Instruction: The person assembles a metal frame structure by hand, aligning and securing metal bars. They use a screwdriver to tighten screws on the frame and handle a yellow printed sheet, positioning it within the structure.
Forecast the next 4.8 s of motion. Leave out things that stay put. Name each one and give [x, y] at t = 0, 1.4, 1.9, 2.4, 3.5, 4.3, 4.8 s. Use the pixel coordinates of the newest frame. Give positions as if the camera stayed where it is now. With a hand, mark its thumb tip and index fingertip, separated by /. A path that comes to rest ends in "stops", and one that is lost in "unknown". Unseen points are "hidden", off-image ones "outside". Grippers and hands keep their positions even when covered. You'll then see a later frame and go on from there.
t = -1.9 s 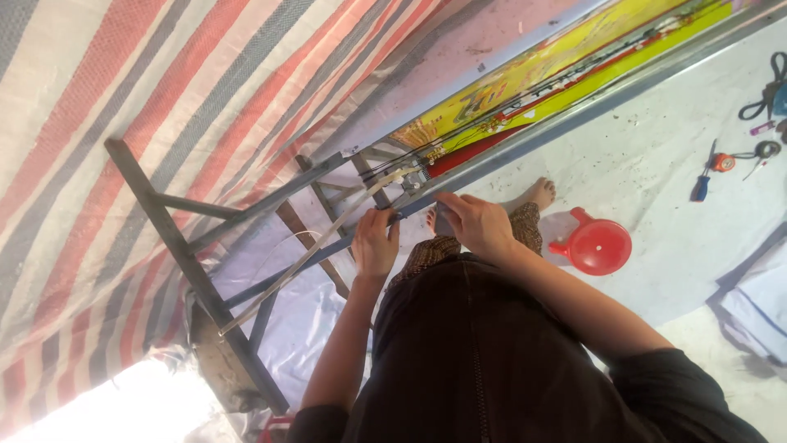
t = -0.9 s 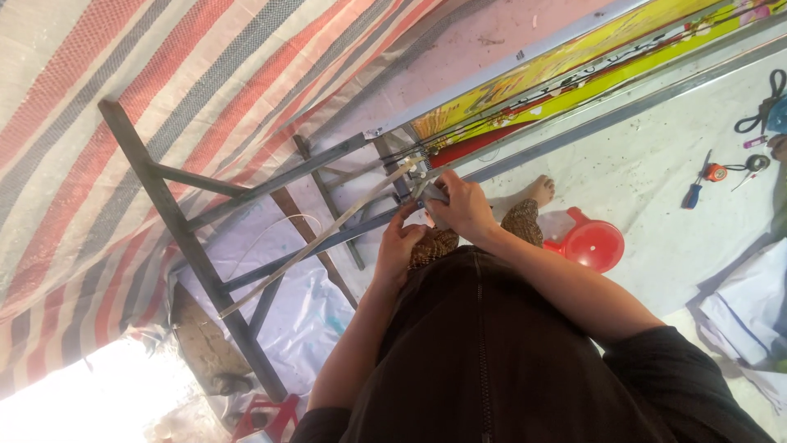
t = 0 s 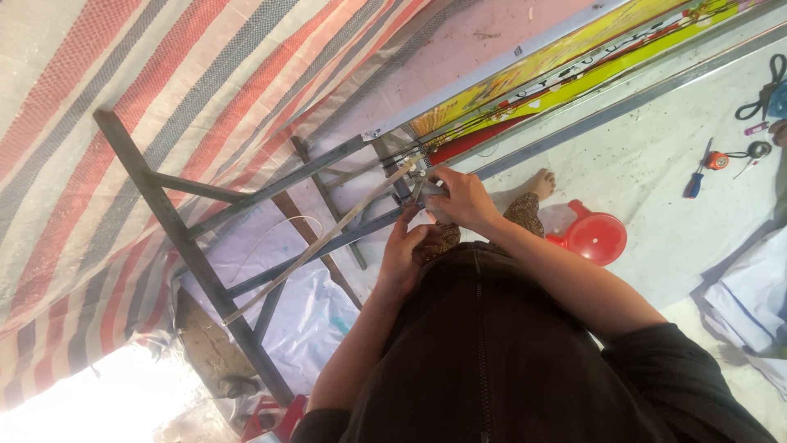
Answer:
small gray plastic pouch: [434, 202] [434, 194] [442, 193] [451, 194] [501, 204] outside outside
left hand: [427, 227]/[416, 207] [426, 207]/[418, 200] [433, 202]/[426, 197] [437, 197]/[431, 197] [501, 203]/[502, 201] [756, 159]/[760, 161] outside
right hand: [430, 200]/[429, 182] [431, 191]/[434, 174] [442, 188]/[444, 171] [448, 192]/[450, 175] [497, 204]/[500, 182] outside outside

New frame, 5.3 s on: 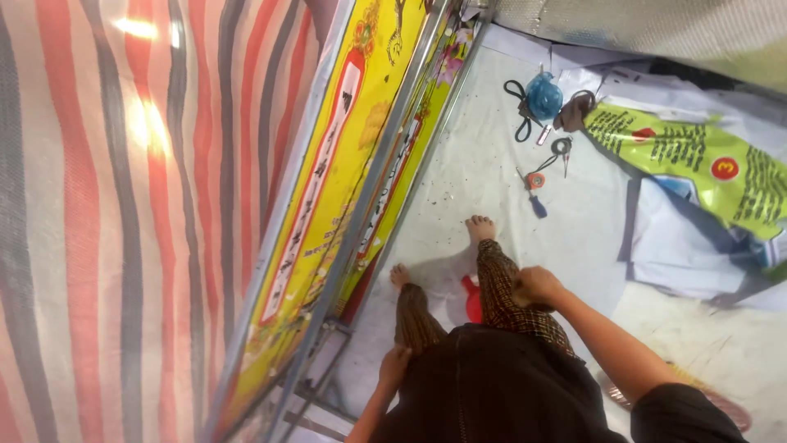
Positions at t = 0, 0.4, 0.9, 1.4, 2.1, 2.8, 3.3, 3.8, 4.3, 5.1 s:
small gray plastic pouch: [521, 295] [519, 306] [462, 257] [415, 174] [474, 214] [488, 191] stops
left hand: [411, 354]/[407, 357] [433, 372]/[433, 384] [372, 248]/[364, 241] [321, 279]/[315, 279] [332, 313]/[322, 315] [341, 312]/[328, 304] [336, 304]/[324, 303] [323, 297]/[321, 304] [320, 306]/[322, 304] [314, 295]/[312, 287]
right hand: [518, 294]/[512, 292] [509, 307]/[507, 304] [466, 262]/[473, 263] [414, 178]/[414, 174] [472, 213]/[469, 210] [467, 175]/[469, 173] [398, 204]/[397, 200] [316, 274]/[314, 270] stops

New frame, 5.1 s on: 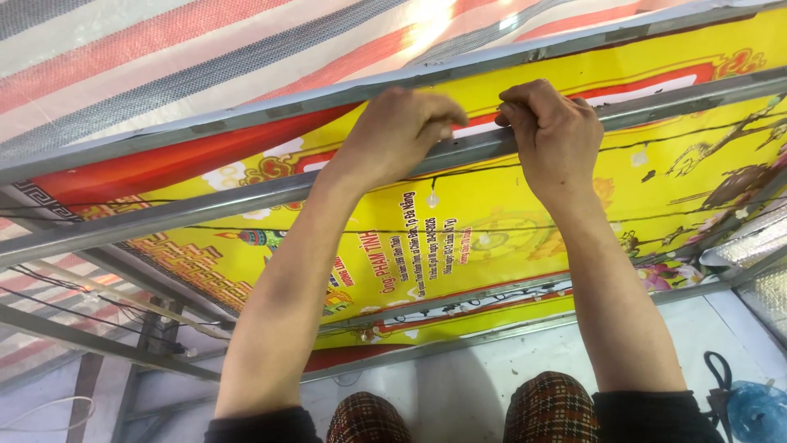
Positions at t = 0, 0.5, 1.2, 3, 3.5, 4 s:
left hand: [454, 129]/[461, 122] [427, 185]/[449, 115] [433, 181]/[447, 155] unknown
right hand: [504, 97]/[506, 98] [513, 113]/[512, 112] [487, 114]/[479, 107] outside outside outside

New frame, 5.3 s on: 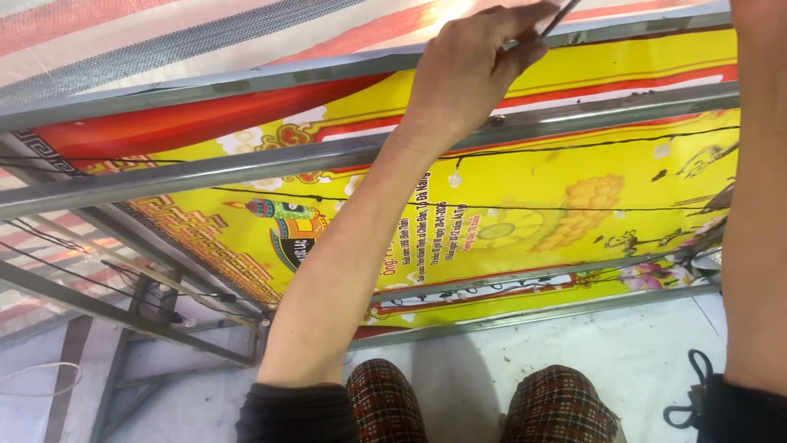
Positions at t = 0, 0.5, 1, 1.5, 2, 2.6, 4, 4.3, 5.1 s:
blue and orange screwdriver: [559, 17] [538, 43] [534, 61] [525, 62] [528, 71] [559, 25] [667, 184] [567, 249] [590, 41]
left hand: [535, 45]/[545, 12] [522, 88]/[528, 96] [512, 98]/[519, 101] [510, 96]/[521, 94] [495, 110]/[503, 77] [489, 110]/[504, 79] [488, 144]/[509, 71] [480, 139]/[503, 65] [463, 121]/[494, 57]

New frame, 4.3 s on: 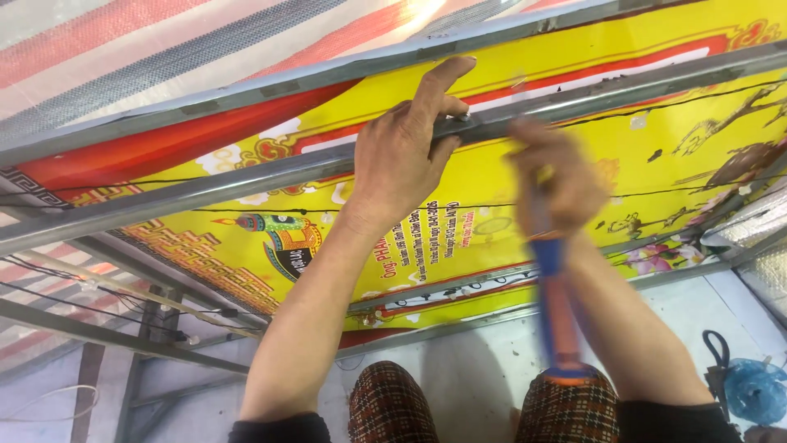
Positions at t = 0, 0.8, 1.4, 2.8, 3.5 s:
blue and orange screwdriver: [547, 246] [542, 31] [501, 52] [417, 275] [426, 289]
small metal screw: [465, 116] [463, 117] [466, 116] [451, 131] [451, 131]
left hand: [451, 138]/[460, 63] [428, 122]/[449, 55] [426, 122]/[450, 52] [253, 199]/[299, 184] [293, 217]/[329, 201]
right hand: [524, 141]/[516, 158] [486, 42]/[511, 54] [488, 32]/[488, 42] [652, 344]/[609, 333] [522, 366]/[506, 337]

